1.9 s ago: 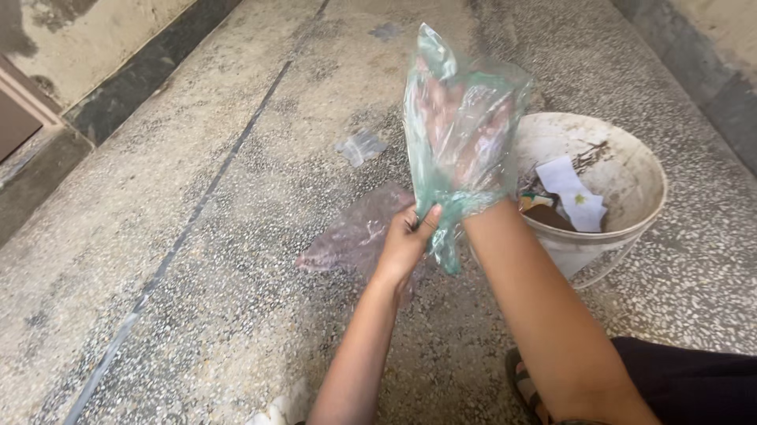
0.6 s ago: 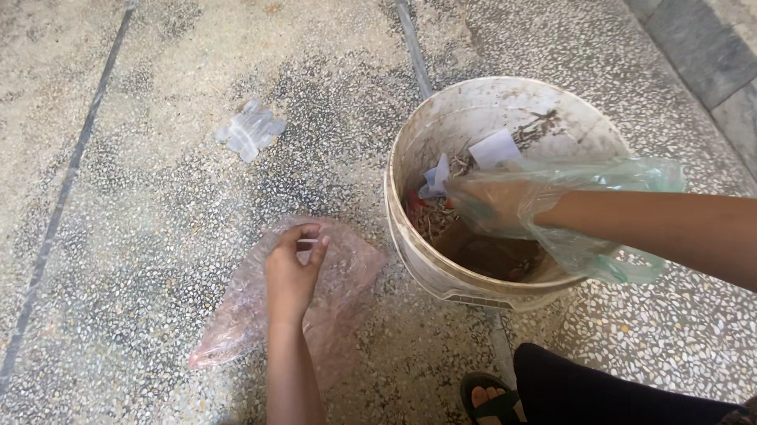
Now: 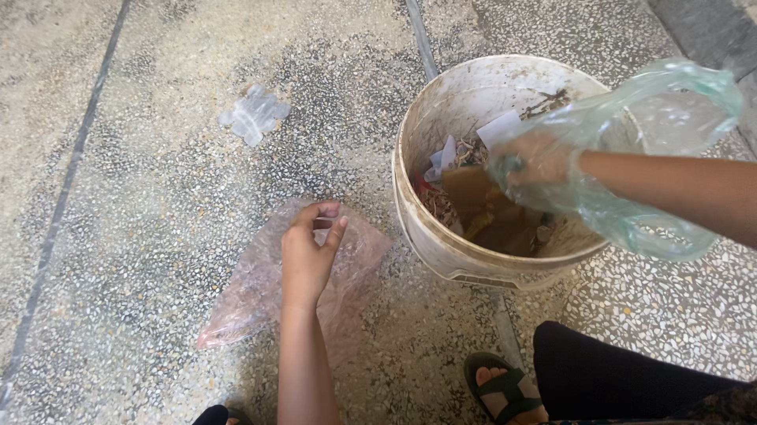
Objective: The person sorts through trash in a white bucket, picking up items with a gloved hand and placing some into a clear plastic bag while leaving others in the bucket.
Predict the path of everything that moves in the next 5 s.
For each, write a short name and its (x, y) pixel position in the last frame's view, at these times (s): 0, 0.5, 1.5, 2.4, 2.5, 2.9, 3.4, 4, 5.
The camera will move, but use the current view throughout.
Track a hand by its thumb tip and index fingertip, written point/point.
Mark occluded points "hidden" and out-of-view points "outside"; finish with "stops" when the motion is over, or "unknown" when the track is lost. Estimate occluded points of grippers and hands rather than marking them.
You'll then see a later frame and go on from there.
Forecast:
pink translucent plastic bag: (305, 281) (323, 322) (363, 389) (437, 379) (425, 357) (348, 315) (335, 319) (331, 304) outside
brown wrapper sheet: (491, 213) (489, 103) (272, 402) (304, 384) (303, 385) (319, 337) (360, 294) (370, 285) outside
left hand: (342, 222)/(334, 206) (350, 232)/(337, 211) (320, 260)/(307, 225) (398, 345)/(397, 338) (372, 316)/(376, 313) (274, 280)/(266, 281) (324, 326)/(296, 316) (300, 356)/(277, 332) (322, 299)/(354, 261)
right hand: (513, 183)/(494, 172) (539, 22)/outside (405, 219)/(403, 186) (388, 216)/(392, 168) (387, 221)/(392, 173) (357, 264)/(354, 228) (392, 266)/(389, 242) (401, 256)/(401, 229) (385, 318)/(356, 269)

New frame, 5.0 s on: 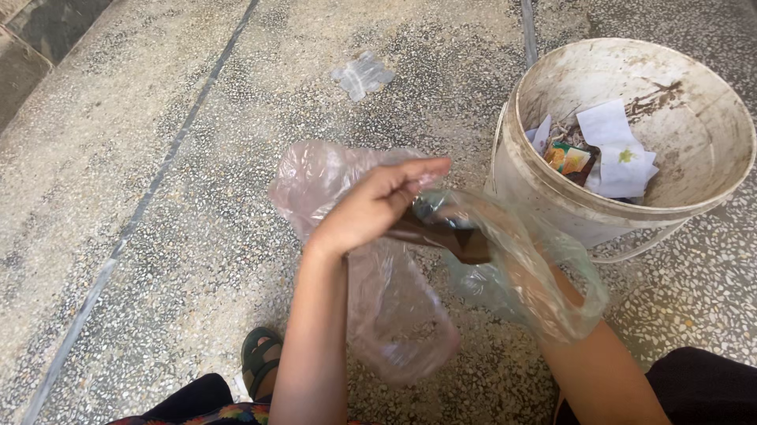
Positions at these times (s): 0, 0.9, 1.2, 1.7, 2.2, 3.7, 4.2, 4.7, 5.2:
pink translucent plastic bag: (373, 260) (440, 193) (411, 232) (435, 281) (434, 227) (423, 234) (423, 234) (396, 242) (450, 208)
brown wrapper sheet: (440, 233) (429, 257) (426, 264) (419, 262) (428, 234) (405, 233) (407, 236) (396, 260) hidden
plain white paper sheet: (604, 124) (604, 124) (604, 124) (604, 124) (604, 124) (589, 116) (625, 47) (459, 178) (440, 206)
left hand: (409, 194)/(444, 168) (475, 239)/(516, 203) (373, 173)/(381, 135) (463, 185)/(446, 136) (418, 144)/(396, 102) (412, 150)/(396, 118) (408, 141)/(401, 113) (411, 159)/(416, 127) (440, 182)/(467, 140)
right hand: (450, 237)/(434, 190) (436, 194)/(433, 147) (439, 224)/(427, 182) (507, 163)/(492, 130) (682, 39)/outside (586, 140)/(584, 138) (638, 57)/(647, 18) (449, 199)/(479, 166) (407, 215)/(408, 192)

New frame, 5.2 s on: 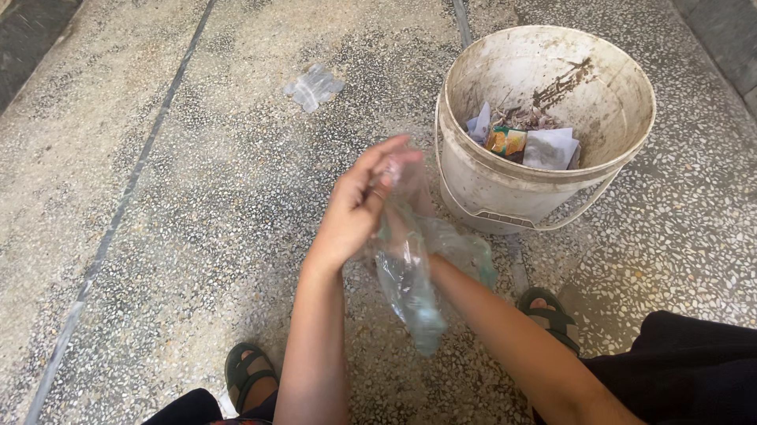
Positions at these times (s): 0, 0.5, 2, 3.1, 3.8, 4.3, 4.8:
pink translucent plastic bag: (400, 207) (371, 216) (396, 201) (400, 224) (378, 218) (370, 222) (367, 213)
brown wrapper sheet: hidden hidden hidden (399, 238) (400, 283) (377, 272) (366, 258)
plain white paper sheet: (397, 206) (384, 234) (382, 200) (390, 219) (369, 226) (353, 231) (347, 220)
white paper with green stain: (549, 149) (549, 149) hidden (478, 119) (388, 230) hidden hidden
left hand: (387, 183)/(406, 140) (333, 158)/(331, 123) (364, 148)/(370, 104) (349, 182)/(372, 156) (348, 165)/(352, 126) (312, 150)/(303, 113) (313, 140)/(308, 105)
right hand: (372, 219)/(372, 196) (422, 206)/(431, 173) (520, 179)/(510, 166) (507, 133)/(514, 95) (389, 197)/(397, 165) (491, 165)/(502, 155) (485, 214)/(486, 209)

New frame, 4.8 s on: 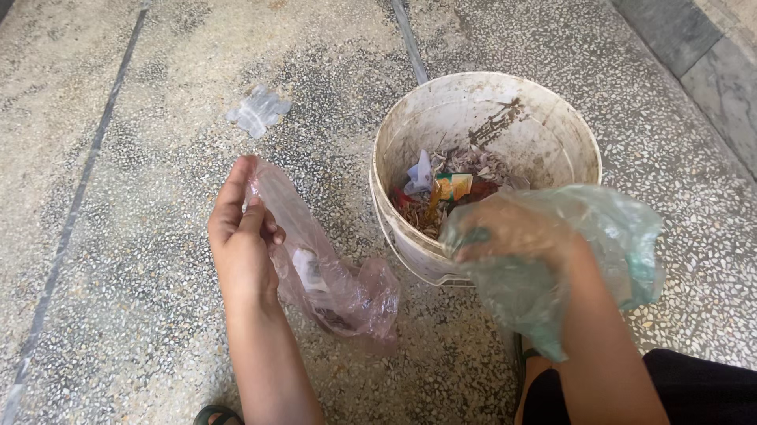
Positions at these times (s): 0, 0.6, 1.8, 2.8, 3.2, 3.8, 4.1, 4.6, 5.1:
pink translucent plastic bag: (329, 266) (333, 259) (330, 272) (307, 266) (305, 260) (308, 270) (310, 273) (311, 283) (311, 297)
orange and green juice carton: (452, 187) (452, 187) (456, 101) (324, 250) (296, 267) (292, 275) (287, 274) (274, 273) (276, 341)
left hand: (256, 198)/(246, 159) (266, 197)/(255, 158) (272, 210)/(271, 173) (292, 235)/(292, 189) (282, 234)/(278, 190) (284, 224)/(282, 188) (300, 229)/(300, 192) (287, 229)/(285, 190) (281, 236)/(286, 211)
right hand: (453, 248)/(454, 238) (462, 167)/(458, 166) (479, 115)/(477, 112) (349, 250)/(355, 242) (328, 275)/(331, 257) (346, 273)/(333, 258) (338, 278)/(316, 263) (346, 267)/(331, 245) (345, 261)/(327, 243)

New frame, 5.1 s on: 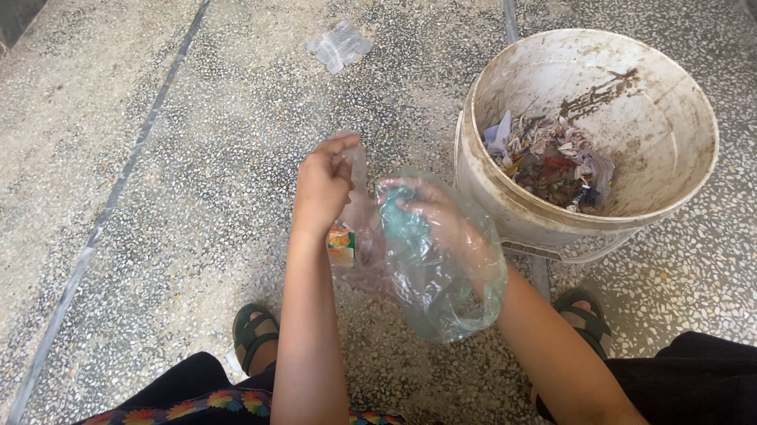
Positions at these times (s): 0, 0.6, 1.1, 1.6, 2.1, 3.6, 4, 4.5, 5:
pink translucent plastic bag: (361, 230) (359, 190) (345, 193) (358, 186) (343, 207) (362, 222) (396, 207) (410, 163) (399, 174)
brown wrapper sheet: hidden hidden (384, 255) (382, 233) (380, 212) (376, 253) (390, 232) hidden hidden
orange and green juice carton: (342, 246) (377, 261) (368, 234) (368, 236) (368, 238) (351, 231) (378, 201) (396, 169) (399, 178)
left hand: (347, 164)/(356, 142) (315, 134)/(309, 94) (288, 153)/(282, 109) (317, 173)/(305, 117) (271, 176)/(251, 127) (189, 112)/(291, 79) (243, 100)/(320, 63) (275, 86)/(337, 60) (302, 88)/(338, 79)
right hand: (397, 206)/(382, 186) (410, 216)/(413, 210) (437, 148)/(444, 134) (364, 217)/(364, 179) (407, 216)/(404, 194) (551, 132)/(557, 47) (598, 105)/(568, 48) (504, 131)/(484, 130) (553, 122)/(551, 115)

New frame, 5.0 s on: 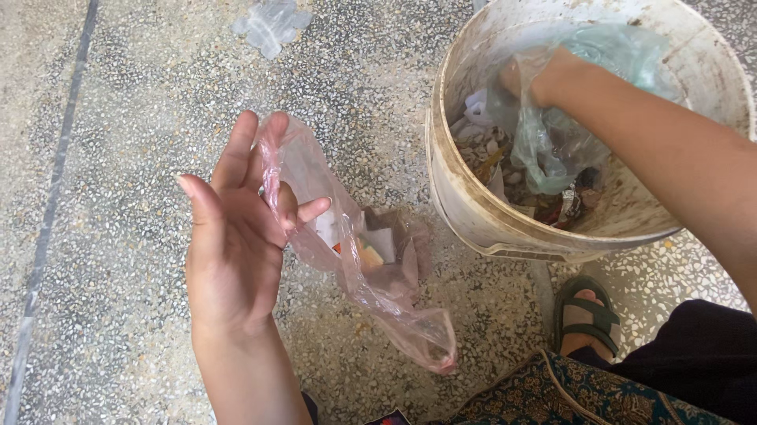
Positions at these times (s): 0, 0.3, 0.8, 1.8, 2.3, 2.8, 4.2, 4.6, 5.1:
pink translucent plastic bag: (361, 248) (363, 267) (369, 279) (372, 290) (374, 287) (368, 284) (325, 263) (327, 266) (299, 253)
orange and green juice carton: (361, 253) (363, 267) (365, 283) (367, 287) (371, 284) (351, 286) hidden hidden hidden
bunch of white and red paper scraps: (479, 109) (516, 99) (522, 138) (492, 115) (475, 158) (473, 178) (332, 241) (331, 238) (325, 248)
left hand: (183, 182)/(252, 124) (194, 185)/(259, 130) (216, 181)/(269, 135) (310, 180)/(320, 143) (305, 177)/(315, 140) (309, 197)/(285, 127) (306, 251)/(245, 140) (279, 250)/(235, 142) (230, 245)/(159, 151)
right hand: (530, 95)/(527, 86) (547, 64)/(535, 46) (569, 88)/(561, 63) (567, 57)/(559, 59) (507, 163)/(467, 144) (487, 155)/(469, 140) (338, 274)/(347, 217) (345, 241)/(340, 206) (346, 262)/(328, 197)

